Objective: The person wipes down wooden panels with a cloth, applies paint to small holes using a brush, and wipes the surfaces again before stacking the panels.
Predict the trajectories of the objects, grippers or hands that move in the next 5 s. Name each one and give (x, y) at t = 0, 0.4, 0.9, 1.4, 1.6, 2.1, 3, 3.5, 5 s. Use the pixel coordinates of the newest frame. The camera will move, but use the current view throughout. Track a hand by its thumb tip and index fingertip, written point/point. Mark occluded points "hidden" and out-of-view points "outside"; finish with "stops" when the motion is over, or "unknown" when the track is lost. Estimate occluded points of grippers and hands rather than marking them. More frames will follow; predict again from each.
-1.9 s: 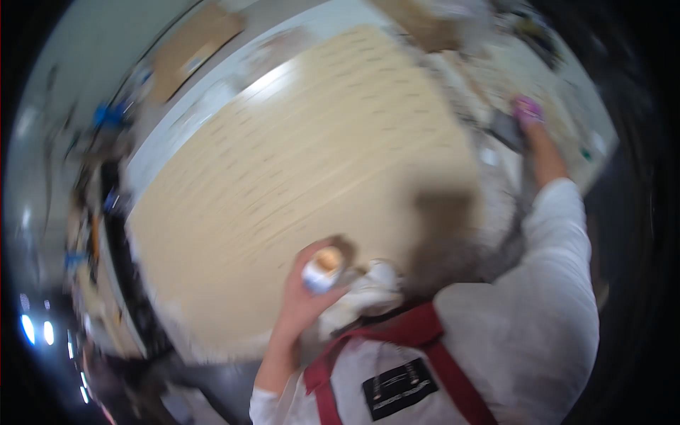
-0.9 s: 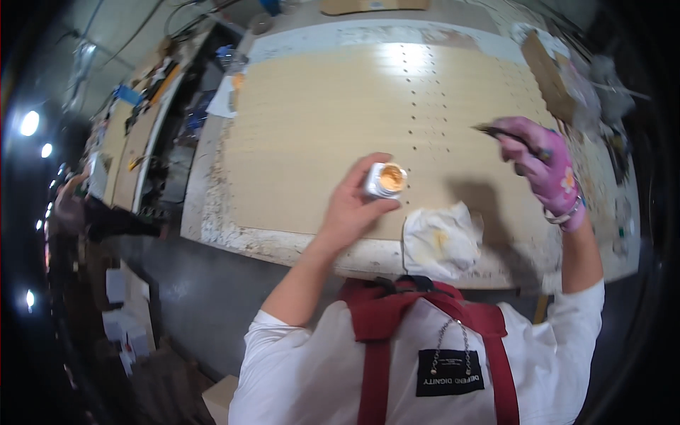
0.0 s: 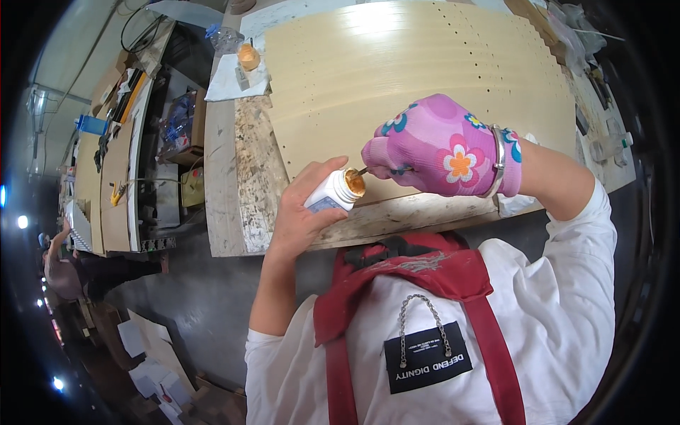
small white jar of orange paint: (336, 191) (339, 187) (327, 170) (249, 132) (259, 140) (261, 147) stops
dark metal applicator blade: (367, 170) (363, 154) (358, 135) (320, 59) (288, 40) (280, 44) (282, 42) stops
left hand: (350, 214)/(343, 163) (352, 212)/(346, 160) (337, 189)/(332, 143) (258, 137)/(242, 118) (264, 145)/(249, 130) (267, 151)/(251, 140) (270, 150)/(254, 137) stops
right hand: (400, 177)/(388, 167) (388, 170)/(378, 163) (362, 126)/(381, 135) (327, 50)/(328, 66) (293, 37)/(300, 40) (289, 38)/(285, 41) (287, 42)/(283, 40) (283, 39)/(281, 42) (288, 37)/(280, 34)

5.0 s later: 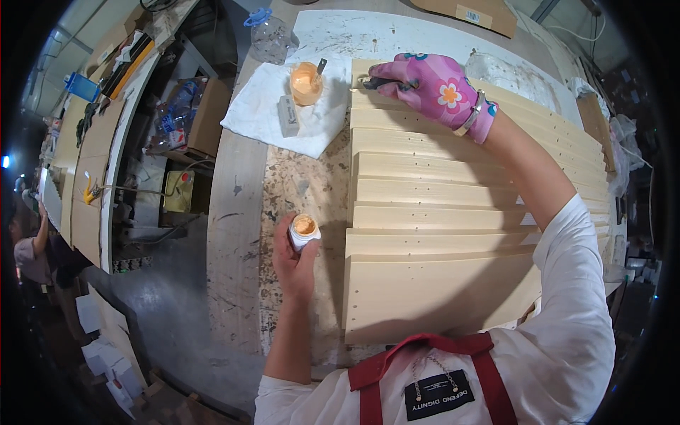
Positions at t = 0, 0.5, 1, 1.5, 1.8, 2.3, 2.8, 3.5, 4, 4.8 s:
small white jar of orange paint: (304, 231) (304, 231) (306, 231) (304, 231) (300, 230) (293, 216) (293, 215) (296, 219) (298, 224) (299, 224)
dark metal applicator blade: (375, 83) (367, 90) (368, 77) (373, 74) (384, 74) (462, 141) (494, 194) (407, 94) (365, 90) (367, 79)
left hand: (313, 241)/(290, 215) (311, 241)/(290, 214) (314, 241)/(292, 214) (313, 240)/(291, 214) (311, 239)/(290, 213) (297, 221)/(282, 201) (296, 214)/(284, 199) (300, 226)/(286, 205) (304, 232)/(283, 211) (305, 233)/(284, 212)
right hand: (389, 89)/(377, 75) (383, 89)/(365, 81) (382, 83)/(366, 73) (389, 78)/(372, 65) (397, 84)/(384, 67) (479, 155)/(459, 137) (510, 208)/(492, 191) (418, 99)/(417, 100) (378, 88)/(377, 85) (376, 81)/(375, 76)

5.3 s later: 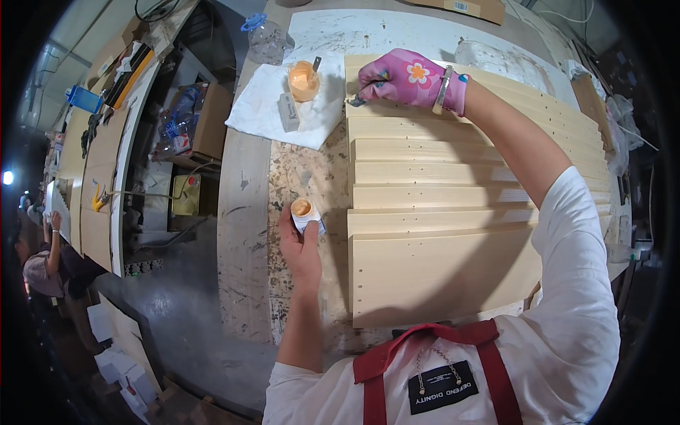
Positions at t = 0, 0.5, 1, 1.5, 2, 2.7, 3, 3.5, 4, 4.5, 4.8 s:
small white jar of orange paint: (305, 215) (305, 214) (306, 215) (306, 215) (301, 207) (309, 228) stops
dark metal applicator blade: (358, 100) (358, 92) (355, 93) (364, 79) (457, 151) (365, 209) (360, 209) (362, 203) (369, 181) (370, 173) (365, 174)
left hand: (311, 222)/(289, 203) (312, 221)/(291, 203) (313, 222)/(292, 203) (313, 222)/(292, 203) (305, 212)/(291, 194) (318, 233)/(299, 216) (320, 236)/(301, 218) stops
right hand: (367, 96)/(374, 93) (375, 90)/(370, 88) (363, 90)/(363, 89) (374, 77)/(380, 78) (471, 150)/(466, 153) (382, 211)/(384, 201) (374, 210)/(374, 200) (380, 203)/(375, 196) (387, 178)/(384, 173) (384, 174)/(383, 172) (382, 176)/(380, 171)

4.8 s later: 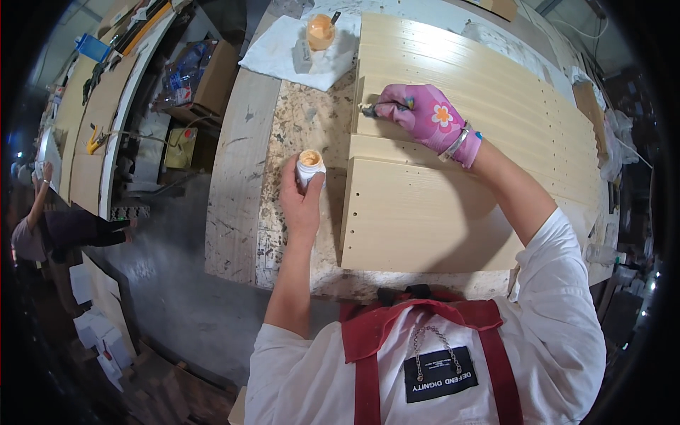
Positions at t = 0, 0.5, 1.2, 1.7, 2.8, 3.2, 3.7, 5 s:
small white jar of orange paint: (310, 168) (311, 167) (310, 169) (301, 162) (578, 237) (590, 215) (573, 183) (598, 206)
dark metal applicator blade: (372, 110) (376, 109) (366, 113) (510, 151) (600, 244) (610, 201) (590, 153) (611, 225)
left hand: (319, 176)/(300, 156) (319, 174)/(301, 155) (316, 176)/(298, 157) (301, 166)/(287, 150) (570, 245)/(579, 222) (585, 222)/(590, 200) (571, 190)/(573, 167) (596, 213)/(597, 193)
right hand: (388, 114)/(386, 111) (390, 110)/(386, 109) (379, 111)/(378, 110) (512, 161)/(505, 150) (603, 249)/(597, 242) (610, 210)/(607, 204) (593, 157)/(589, 154) (606, 237)/(610, 225)

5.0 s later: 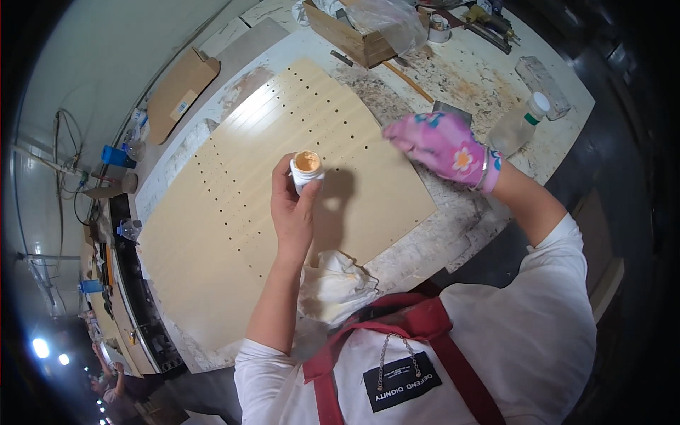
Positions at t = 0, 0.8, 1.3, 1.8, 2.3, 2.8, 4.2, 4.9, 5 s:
small white jar of orange paint: (307, 170) (392, 159) (435, 76) stops
dark metal applicator blade: (387, 134) hidden hidden (436, 84) (446, 110) stops
white cloth with yellow stain: (338, 288) (338, 288) (347, 288) (347, 290) (350, 286) (350, 286) (352, 274) (308, 335) (328, 317)
left hand: (316, 179)/(299, 155) (399, 176)/(369, 131) (337, 283)/(330, 260) (342, 292)/(338, 273) (342, 283)/(339, 268) (345, 284)/(340, 269) (348, 269)/(345, 258) (291, 312)/(286, 297) (288, 328)/(283, 307)
right hand: (405, 154)/(386, 136) (391, 169)/(389, 140) (427, 65)/(438, 58) (440, 92)/(445, 87) (424, 146)/(424, 130) (438, 62)/(439, 52) (395, 145)/(383, 125) (384, 279)/(376, 222) (364, 289)/(358, 235)

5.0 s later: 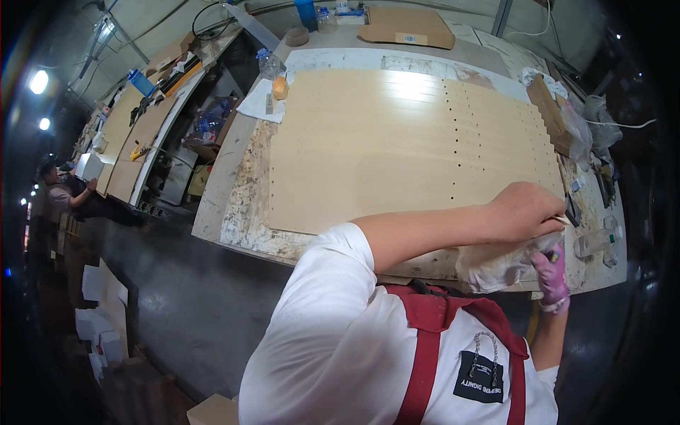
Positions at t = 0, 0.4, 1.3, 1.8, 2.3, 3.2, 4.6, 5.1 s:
white cloth with yellow stain: (501, 262) (538, 246) (516, 276) (639, 267) (611, 222) (584, 287) (596, 288) (575, 291)
left hand: (556, 229)/(544, 218) (510, 213)/(506, 186) (535, 228)/(533, 241) (565, 240)/(564, 235) (579, 252)/(585, 237) (584, 236)/(598, 238) (584, 258)/(595, 241) (578, 252)/(585, 227)
right hand: (540, 253)/(546, 221) (591, 244)/(583, 225) (522, 285)/(512, 274) (633, 275)/(642, 267) (601, 234)/(616, 224) (592, 297)/(592, 282) (602, 301)/(602, 291) (584, 307)/(582, 293)

